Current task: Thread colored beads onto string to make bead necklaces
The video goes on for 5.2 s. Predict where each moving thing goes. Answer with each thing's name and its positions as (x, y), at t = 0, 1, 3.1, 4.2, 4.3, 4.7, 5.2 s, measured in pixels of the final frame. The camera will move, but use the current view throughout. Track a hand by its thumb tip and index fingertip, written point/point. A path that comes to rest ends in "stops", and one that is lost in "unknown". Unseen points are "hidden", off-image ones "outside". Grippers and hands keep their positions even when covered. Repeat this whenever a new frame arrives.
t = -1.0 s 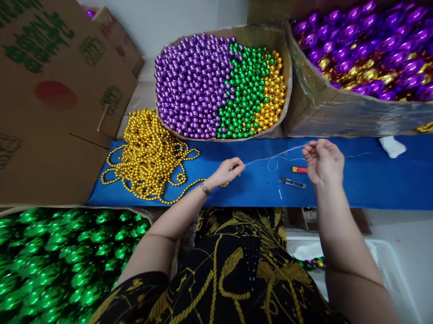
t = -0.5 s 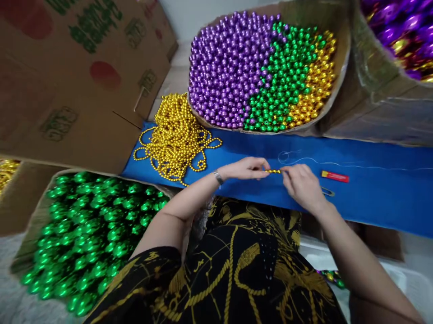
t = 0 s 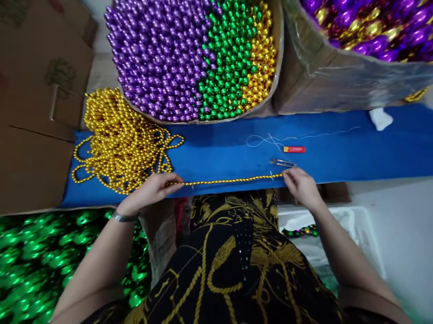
short gold bead strand: (230, 181) (236, 182) (303, 134) (317, 129) stops
metal thread snips: (283, 163) (283, 163) (283, 163) (238, 150) (240, 149) (252, 150) (273, 146)
right hand: (285, 174)/(284, 175) (274, 178)/(277, 179) (327, 129)/(321, 132) (236, 154)/(239, 152) (238, 153)/(241, 148) (251, 154)/(253, 149) (267, 150)/(268, 143)

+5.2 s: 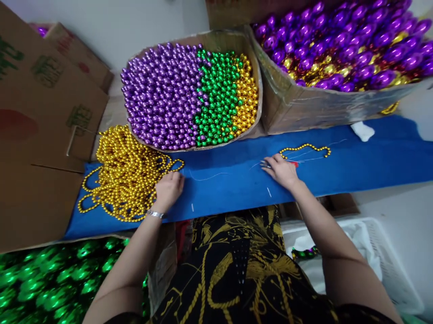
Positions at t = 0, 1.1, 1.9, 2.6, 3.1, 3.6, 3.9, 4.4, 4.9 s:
short gold bead strand: (306, 145) (306, 145) (282, 161) (279, 162) (274, 164) (271, 166) stops
metal thread snips: (266, 165) (273, 165) (302, 183) (290, 175) (362, 197) hidden hidden hidden (331, 179)
long beading needle: hidden hidden hidden hidden hidden hidden hidden (299, 158) (277, 180)
left hand: (183, 177)/(179, 180) (260, 152)/(266, 154) (275, 178)/(274, 181) (271, 182)/(271, 185) (256, 178)/(255, 181) (253, 176)/(251, 179) (249, 178)/(248, 180) (248, 173)/(246, 176) (242, 171)/(239, 173)
right hand: (261, 168)/(262, 161) (269, 170)/(266, 166) (302, 185)/(302, 177) (287, 176)/(290, 171) (357, 197)/(362, 198) (316, 167)/(316, 162) (303, 153)/(298, 152) (305, 155)/(307, 154) (269, 178)/(271, 177)

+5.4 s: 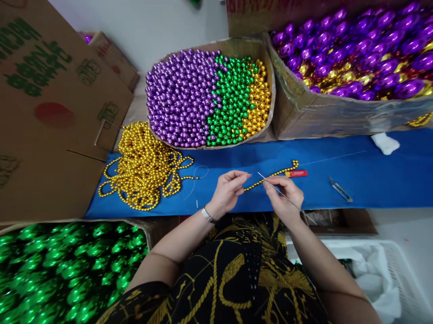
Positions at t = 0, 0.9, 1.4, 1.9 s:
long beading needle: (273, 185) (267, 191) stops
left hand: (249, 176)/(247, 177) (253, 179)/(254, 180) stops
right hand: (265, 184)/(266, 182) (258, 189)/(258, 186) stops

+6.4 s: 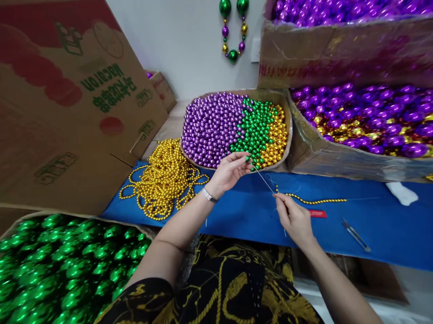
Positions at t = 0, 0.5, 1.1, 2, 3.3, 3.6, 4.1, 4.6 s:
long beading needle: (265, 181) (264, 184) (280, 183) (310, 190) (294, 185) (304, 187) (310, 189) (316, 190)
small green bead: (248, 159) (249, 168) (287, 194) (314, 204) (298, 198) (308, 203) (314, 203) (317, 204)
left hand: (247, 159)/(248, 156) (253, 169)/(252, 163) (278, 165)/(277, 165) (344, 114)/(335, 119) (323, 131)/(326, 117) (353, 119)/(356, 117) (354, 133)/(361, 131) (363, 129)/(371, 125)
right hand: (278, 202)/(273, 196) (277, 202)/(272, 194) (291, 202)/(285, 200) (315, 211)/(307, 210) (300, 207)/(294, 204) (311, 211)/(302, 207) (314, 213)/(308, 209) (316, 212)/(310, 209)

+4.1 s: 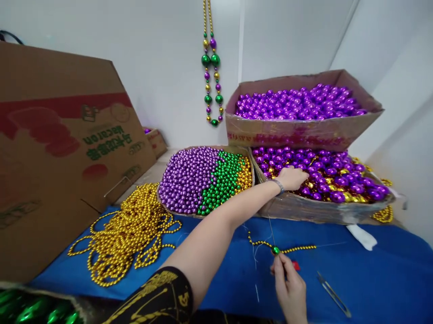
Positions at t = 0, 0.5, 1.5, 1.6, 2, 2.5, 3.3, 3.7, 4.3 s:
long beading needle: (272, 234) (276, 235) (238, 254) (235, 255) (235, 252) (233, 253) (234, 255) (232, 254) (233, 241)
small green bead: (276, 250) (278, 251) (248, 275) (246, 275) (244, 272) (243, 270) (240, 266) (238, 264) (243, 261)
large gold bead: hidden hidden (222, 226) (221, 226) (220, 228) (217, 227) (220, 239) (217, 238) (237, 250)
left hand: (298, 182)/(304, 180) (300, 179)/(306, 176) (221, 221)/(225, 221) (220, 225)/(222, 221) (220, 229)/(219, 220) (218, 232)/(217, 221) (225, 250)/(220, 231) (222, 248)/(218, 231) (199, 210)/(201, 206)
right hand: (276, 263)/(273, 259) (277, 261)/(274, 258) (253, 287)/(247, 283) (248, 287)/(244, 281) (248, 284)/(244, 278) (246, 282)/(242, 277) (244, 277)/(239, 271) (242, 274)/(238, 269) (245, 270)/(242, 266)

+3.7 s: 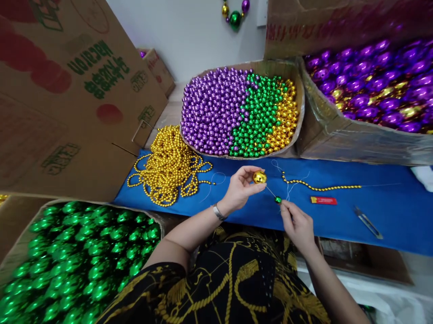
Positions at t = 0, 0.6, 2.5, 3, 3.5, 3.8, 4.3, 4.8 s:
long beading needle: (271, 192) (272, 181) (262, 186) (258, 174) (249, 184) (244, 188) (246, 193) (245, 195)
small green bead: (278, 200) (283, 198) hidden hidden (267, 191) stops
large gold bead: (260, 178) (277, 188) hidden hidden hidden hidden hidden (264, 201)
small purple bead: hidden hidden (255, 184) (267, 197) hidden hidden hidden hidden
large green bead: hidden hidden hidden hidden (149, 197) (217, 177) (219, 181) (218, 182)
left hand: (267, 188)/(259, 172) (233, 151)/(234, 147) (254, 184)/(256, 181) (147, 243)/(144, 246) (135, 201)/(141, 189) (209, 173)/(219, 164) (211, 174)/(221, 171) (212, 175)/(223, 172)
right hand: (283, 208)/(278, 203) (286, 205)/(282, 201) (269, 192)/(264, 187) (268, 190)/(263, 186) (263, 201)/(257, 196) (264, 207)/(257, 201) (266, 208)/(259, 203) (266, 211)/(259, 205)

